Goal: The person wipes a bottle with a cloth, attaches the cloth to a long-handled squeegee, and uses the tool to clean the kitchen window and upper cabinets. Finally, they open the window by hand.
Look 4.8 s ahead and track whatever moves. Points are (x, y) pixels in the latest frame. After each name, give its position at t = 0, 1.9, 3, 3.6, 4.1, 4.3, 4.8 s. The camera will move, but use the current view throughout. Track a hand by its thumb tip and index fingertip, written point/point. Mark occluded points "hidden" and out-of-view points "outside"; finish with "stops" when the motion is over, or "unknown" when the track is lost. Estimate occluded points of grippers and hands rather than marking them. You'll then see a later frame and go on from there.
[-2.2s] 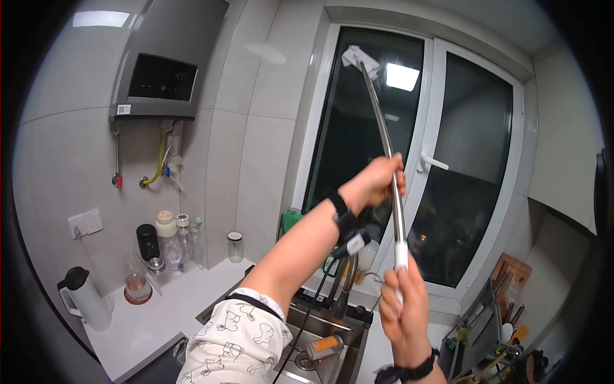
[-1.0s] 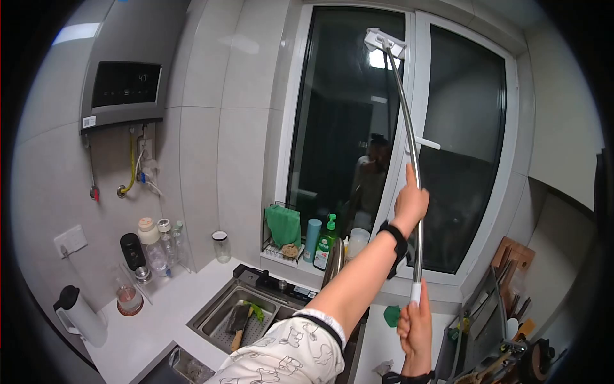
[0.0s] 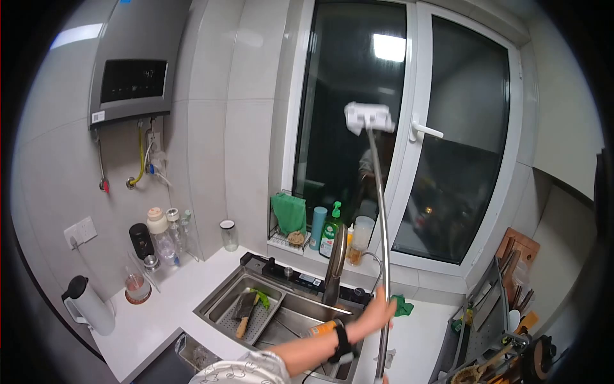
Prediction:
long-handled squeegee mop with white cloth: (385, 230) (376, 224) (386, 221) (370, 104) (376, 90) (375, 99) (389, 114)
left hand: (395, 303)/(387, 291) (398, 286)/(390, 278) (391, 284)/(383, 272) (381, 161)/(379, 127) (388, 133)/(369, 100) (387, 139)/(365, 112) (402, 146)/(380, 122)
right hand: outside/(379, 376) (393, 382)/(395, 372) (372, 370)/(364, 371) (369, 210)/(379, 193) (379, 199)/(388, 181) (383, 209)/(389, 192) (410, 240)/(413, 221)

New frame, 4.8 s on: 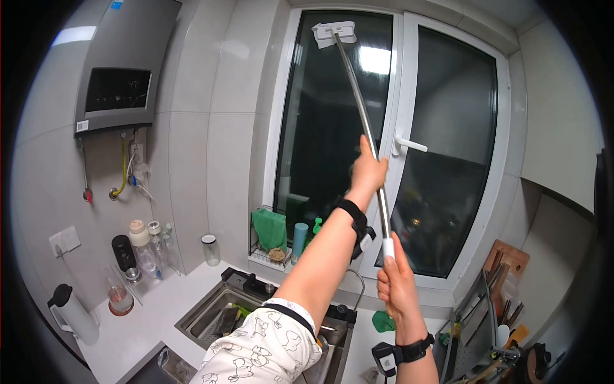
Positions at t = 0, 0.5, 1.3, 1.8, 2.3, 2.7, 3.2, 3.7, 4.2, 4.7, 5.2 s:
long-handled squeegee mop with white cloth: (367, 130) (382, 229) (373, 268) (378, 280) (383, 293) (341, 275) (378, 280) (361, 272) (344, 263) (396, 250) hidden
left hand: (381, 162)/(359, 137) (400, 308)/(380, 279) (381, 340)/(366, 319) unknown
right hand: (387, 262)/(392, 241) outside/(381, 374) outside unknown

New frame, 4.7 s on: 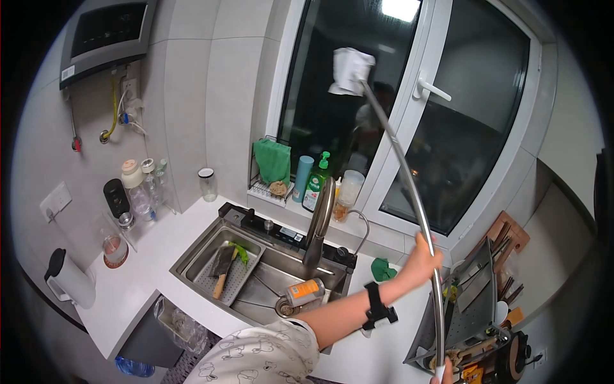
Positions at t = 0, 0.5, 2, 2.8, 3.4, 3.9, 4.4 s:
long-handled squeegee mop with white cloth: (415, 197) hidden (344, 204) (304, 158) (206, 152) (198, 86) (199, 13)

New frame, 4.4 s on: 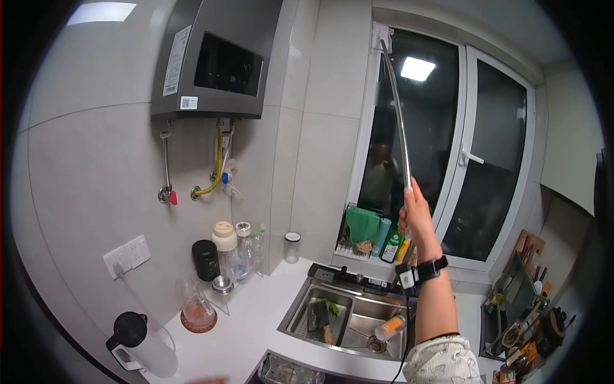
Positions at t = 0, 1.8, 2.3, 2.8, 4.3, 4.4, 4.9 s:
long-handled squeegee mop with white cloth: (400, 120) (476, 198) hidden hidden (566, 146) (568, 149) (568, 156)
left hand: outside/(228, 379) (469, 275)/(462, 261) unknown
right hand: (408, 190)/(409, 178) (476, 334)/(485, 318) unknown

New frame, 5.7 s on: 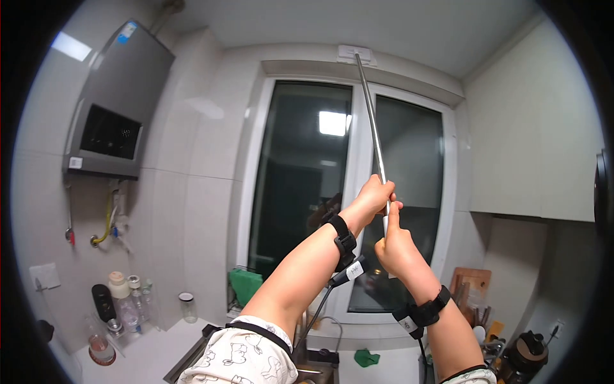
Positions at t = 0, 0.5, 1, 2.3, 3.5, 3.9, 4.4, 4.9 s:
long-handled squeegee mop with white cloth: (375, 139) (246, 129) (198, 132) (198, 252) hidden hidden (203, 205) (213, 145)
left hand: (392, 183)/(389, 187) (260, 159)/(261, 168) (216, 151)/(218, 157) (213, 309)/(196, 279) unknown
right hand: (385, 242)/(402, 201) (248, 218)/(262, 181) (193, 184)/(202, 172) (217, 355)/(224, 343) unknown

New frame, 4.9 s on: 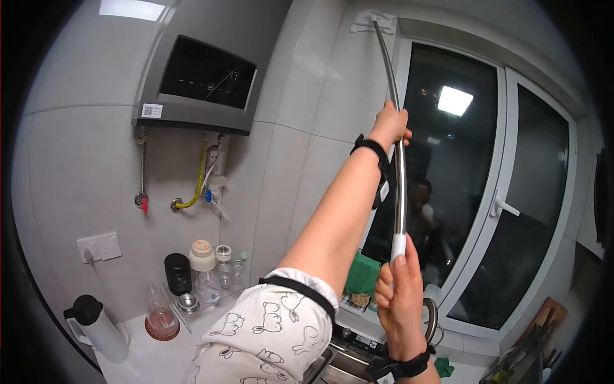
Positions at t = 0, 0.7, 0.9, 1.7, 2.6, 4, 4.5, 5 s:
long-handled squeegee mop with white cloth: (395, 104) (390, 267) (369, 315) outside outside outside outside (506, 381)
left hand: (405, 111)/(399, 112) (397, 309)/(387, 300) (378, 364)/(370, 356) outside outside/(371, 377) outside unknown
right hand: (400, 257)/(401, 238) outside outside outside unknown

